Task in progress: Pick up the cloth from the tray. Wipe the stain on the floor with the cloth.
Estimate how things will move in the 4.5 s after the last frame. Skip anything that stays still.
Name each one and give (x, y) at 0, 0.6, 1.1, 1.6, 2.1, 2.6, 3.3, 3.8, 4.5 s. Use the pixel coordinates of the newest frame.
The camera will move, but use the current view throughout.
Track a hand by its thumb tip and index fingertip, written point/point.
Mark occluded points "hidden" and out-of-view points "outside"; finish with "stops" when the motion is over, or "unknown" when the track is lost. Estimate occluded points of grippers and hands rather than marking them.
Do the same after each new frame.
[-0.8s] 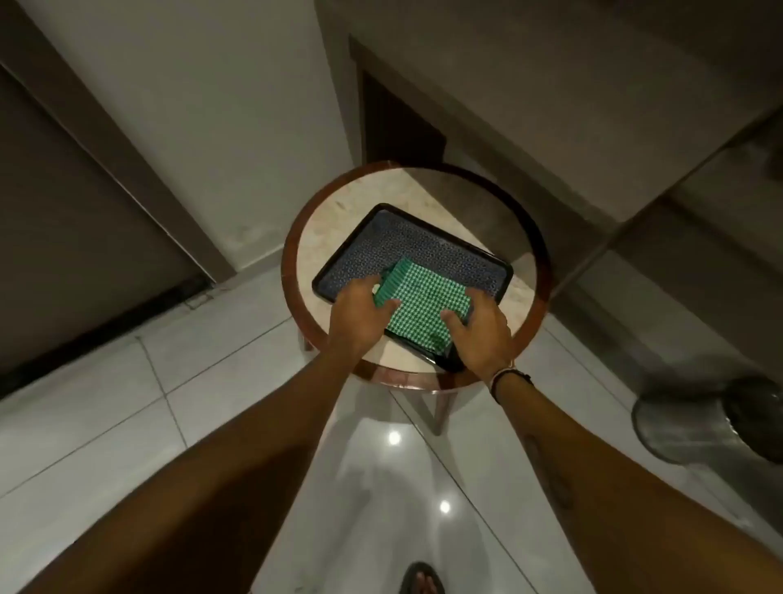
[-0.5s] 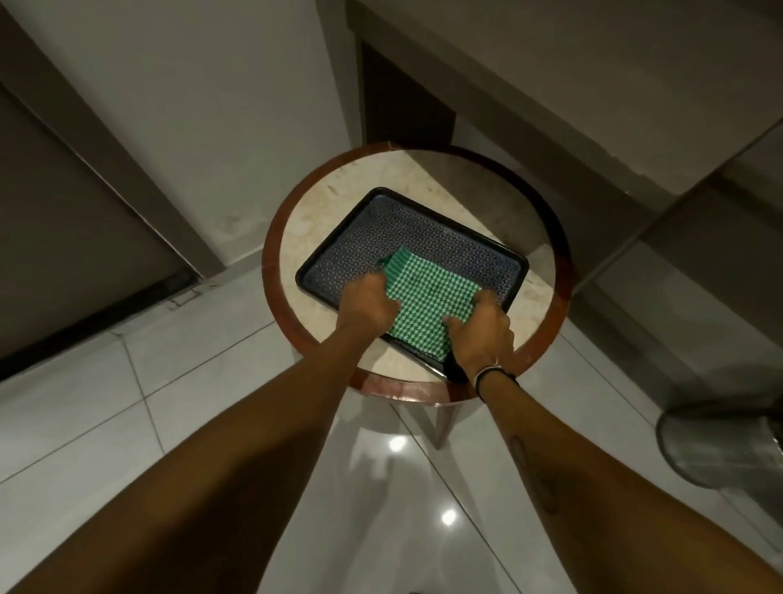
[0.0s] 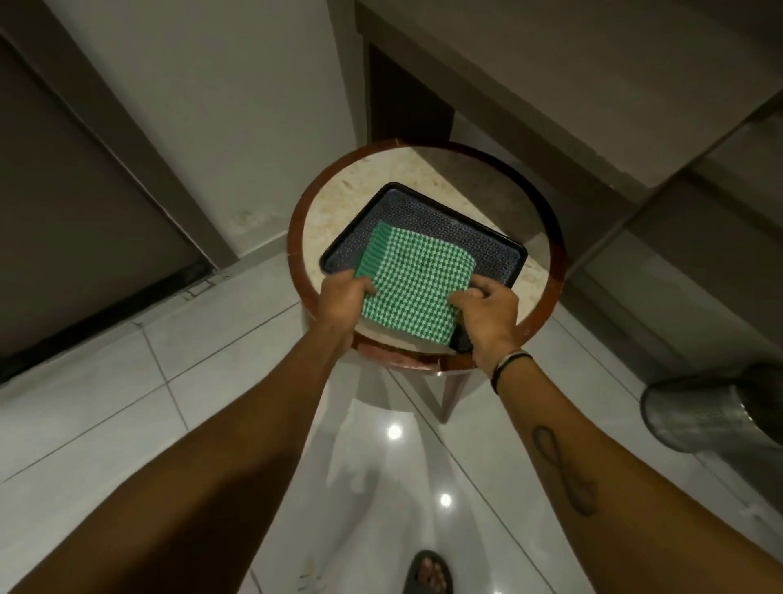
green checkered cloth: (415, 283) (193, 570) outside outside outside outside outside outside (315, 548)
left hand: (370, 299)/(377, 290) outside/(139, 565) outside outside outside outside outside outside outside/(228, 592)
right hand: (451, 300)/(453, 282) (260, 581)/(266, 553) outside outside outside/(291, 592) outside/(340, 589) outside outside/(340, 591) (293, 562)/(308, 525)

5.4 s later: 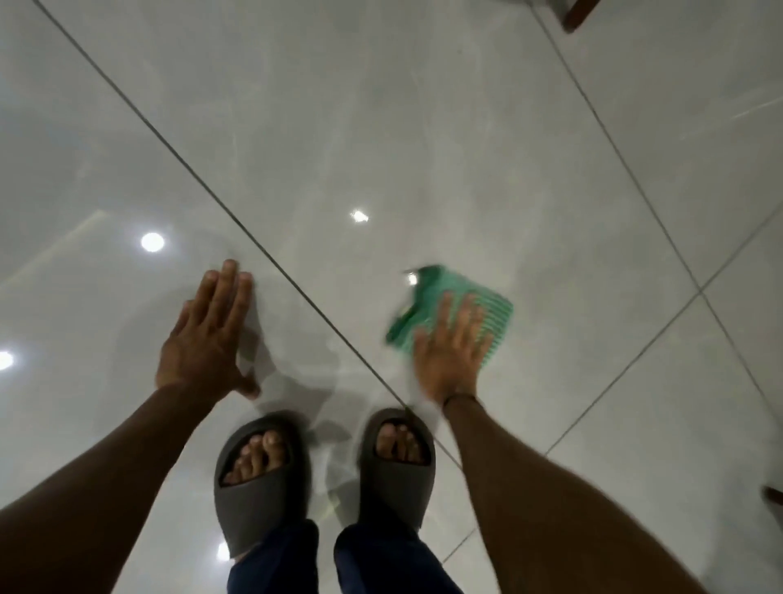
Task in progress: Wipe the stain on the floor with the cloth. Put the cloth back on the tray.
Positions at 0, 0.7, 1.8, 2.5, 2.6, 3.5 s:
green checkered cloth: (450, 318) (449, 242) (390, 264) (350, 317) (352, 312) hidden
left hand: (263, 410)/(237, 272) (263, 409)/(237, 272) (267, 397)/(235, 269) (326, 314)/(314, 313) (318, 309)/(304, 307) unknown
right hand: (420, 328)/(451, 296) (407, 256)/(441, 224) (353, 285)/(373, 237) (377, 311)/(380, 314) (392, 312)/(394, 319) unknown

